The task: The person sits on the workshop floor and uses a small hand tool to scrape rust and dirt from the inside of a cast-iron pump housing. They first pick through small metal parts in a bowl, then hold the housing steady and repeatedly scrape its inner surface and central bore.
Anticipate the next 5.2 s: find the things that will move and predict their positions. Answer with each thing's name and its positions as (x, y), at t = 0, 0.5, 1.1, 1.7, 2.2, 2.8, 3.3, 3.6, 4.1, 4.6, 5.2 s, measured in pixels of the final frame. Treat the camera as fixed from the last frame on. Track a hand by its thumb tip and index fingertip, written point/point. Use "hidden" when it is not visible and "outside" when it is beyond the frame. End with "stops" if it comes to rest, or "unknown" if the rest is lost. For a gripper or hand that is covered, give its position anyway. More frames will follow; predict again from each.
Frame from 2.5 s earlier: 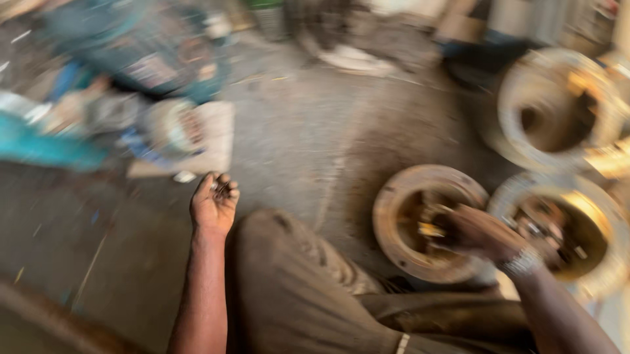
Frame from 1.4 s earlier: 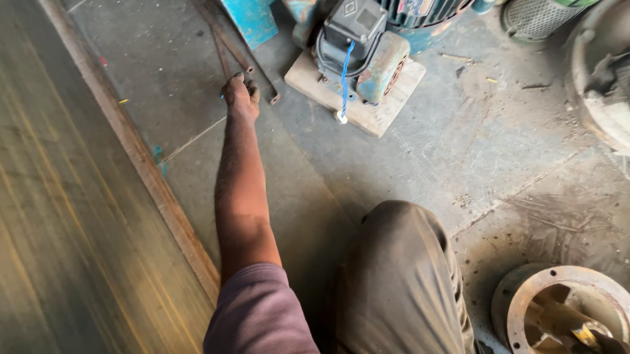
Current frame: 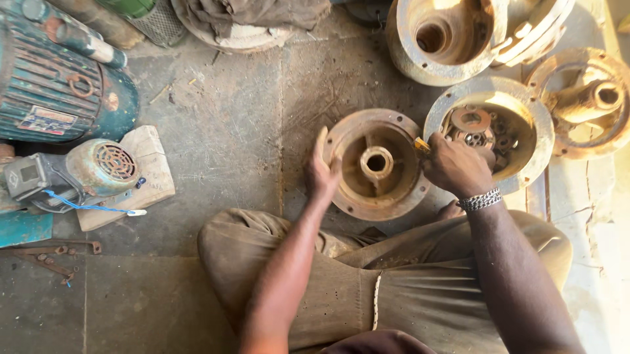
rusty round pump housing with central hub: (376, 164) (355, 148) (352, 132) (337, 129) (329, 104) (328, 106) (324, 99) (329, 99) (333, 95) stops
yellow metal chisel: (421, 146) (397, 157) (399, 122) (373, 148) (377, 119) (349, 132) (352, 144) (349, 148) (331, 150) (347, 121) (329, 117)
left hand: (340, 155)/(321, 127) (334, 125)/(322, 81) (322, 117)/(303, 84) (322, 103)/(299, 75) (307, 127)/(268, 116) (347, 179)/(315, 148) (354, 136)/(301, 107) (352, 140)/(304, 105) (340, 139)/(303, 85) (318, 145)/(274, 116) (348, 154)/(334, 127)
right hand: (423, 157)/(437, 147) (398, 170)/(406, 146) (400, 134)/(400, 108) (374, 160)/(383, 118) (376, 131)/(383, 117) (365, 139)/(356, 127) (368, 145)/(359, 127) (367, 150)/(365, 125) (350, 154)/(351, 138) (342, 135)/(351, 129) (319, 118)/(331, 105)

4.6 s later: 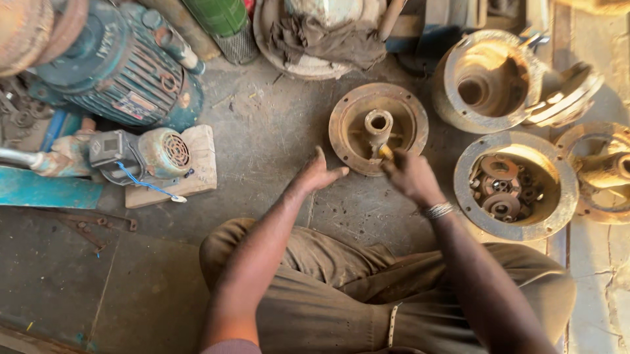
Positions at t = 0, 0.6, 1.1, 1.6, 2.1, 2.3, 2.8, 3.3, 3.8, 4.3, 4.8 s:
yellow metal chisel: (386, 152) (372, 145) (380, 141) (373, 147) (372, 146) (374, 141) (384, 141) (403, 143) (372, 140) stops
left hand: (351, 171)/(316, 138) (378, 184)/(368, 158) (378, 180)/(368, 158) (375, 181)/(368, 151) (374, 183)/(366, 148) (378, 181)/(363, 144) (370, 165)/(338, 118) (371, 173)/(332, 125) (375, 176)/(370, 158) (376, 175)/(371, 161) (375, 174)/(366, 147)
right hand: (380, 163)/(388, 160) (363, 144)/(375, 136) (364, 138)/(367, 134) (356, 143)/(360, 137) (355, 141)/(359, 137) (358, 137)/(361, 137) (371, 138)/(376, 131) (389, 145)/(401, 131) (356, 139)/(364, 131) (361, 137)/(365, 133) (363, 135)/(365, 133)

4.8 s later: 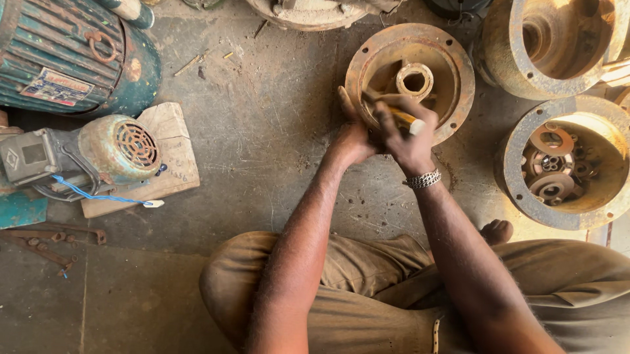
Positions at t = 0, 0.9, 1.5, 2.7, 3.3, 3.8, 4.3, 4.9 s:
yellow metal chisel: (396, 113) (394, 109) (395, 108) (393, 97) (409, 97) (407, 101) (398, 102) (407, 100)
left hand: (389, 146)/(375, 111) (393, 151)/(383, 126) (392, 149)/(377, 127) (402, 149)/(386, 120) (399, 150)/(385, 113) (393, 130)/(345, 76) (393, 136)/(344, 76) (392, 137)/(342, 74)
right hand: (383, 103)/(384, 99) (381, 103)/(382, 97) (378, 101)/(381, 94) (384, 91)/(380, 89) stops

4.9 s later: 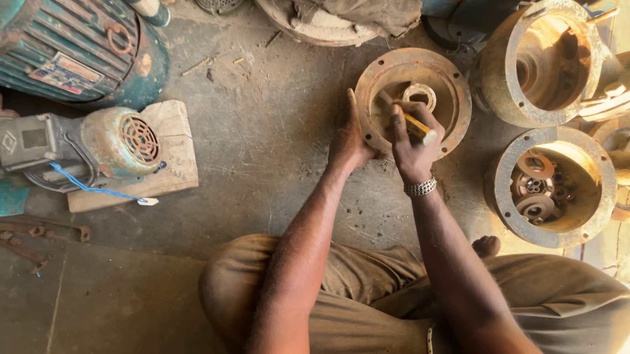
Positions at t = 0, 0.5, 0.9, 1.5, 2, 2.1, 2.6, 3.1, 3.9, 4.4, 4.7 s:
yellow metal chisel: (409, 119) (414, 120) (407, 118) (399, 121) (395, 123) (410, 122) (412, 125) (412, 128) (398, 126) (403, 126) (411, 128)
right hand: (392, 109)/(390, 107) (395, 112)/(393, 112) (389, 112)/(390, 112) (394, 103)/(394, 110) (388, 112)/(389, 115) (391, 111)/(392, 114) (393, 113)/(396, 118) (395, 114)/(399, 117) (387, 118)/(390, 118) (389, 120)/(396, 121) (393, 116)/(395, 121)

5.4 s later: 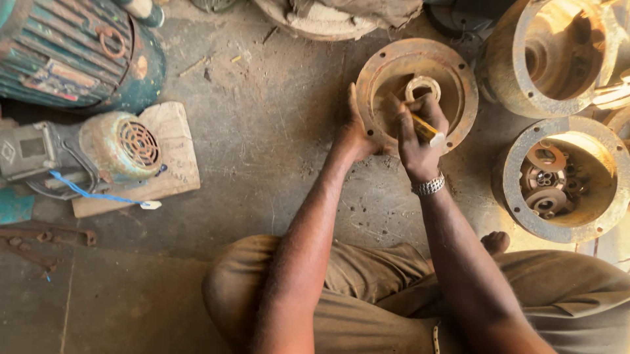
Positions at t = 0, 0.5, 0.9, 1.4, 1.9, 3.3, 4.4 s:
left hand: (397, 143)/(351, 81) (397, 141)/(352, 83) (398, 139)/(357, 83) (395, 146)/(350, 85) (396, 143)/(351, 84) (396, 145)/(351, 83) (401, 128)/(358, 83)

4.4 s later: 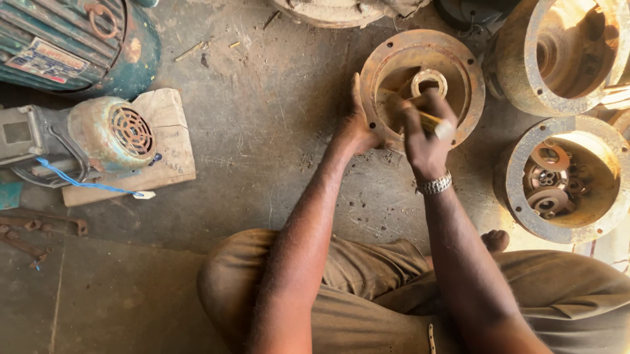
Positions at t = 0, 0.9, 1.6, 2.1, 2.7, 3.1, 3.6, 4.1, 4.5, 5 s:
yellow metal chisel: (421, 116) (409, 119) (409, 122) (413, 123) (428, 118) (418, 119) (424, 123) (425, 124) (408, 124) (410, 128)
left hand: (403, 123)/(360, 74) (395, 136)/(351, 75) (393, 140)/(350, 77) (397, 139)/(351, 78) (398, 140)/(351, 74) (399, 136)/(352, 73) (398, 138)/(355, 76) (402, 136)/(358, 73) (383, 109)/(370, 79) (393, 140)/(349, 78)
right hand: (404, 106)/(406, 111) (399, 109)/(399, 108) (398, 112)/(403, 114) (397, 114)/(403, 115) (405, 108)/(411, 112) (402, 108)/(408, 115) (406, 111)/(409, 114) (406, 111)/(409, 118) (398, 117)/(402, 115) (402, 115)/(405, 116)

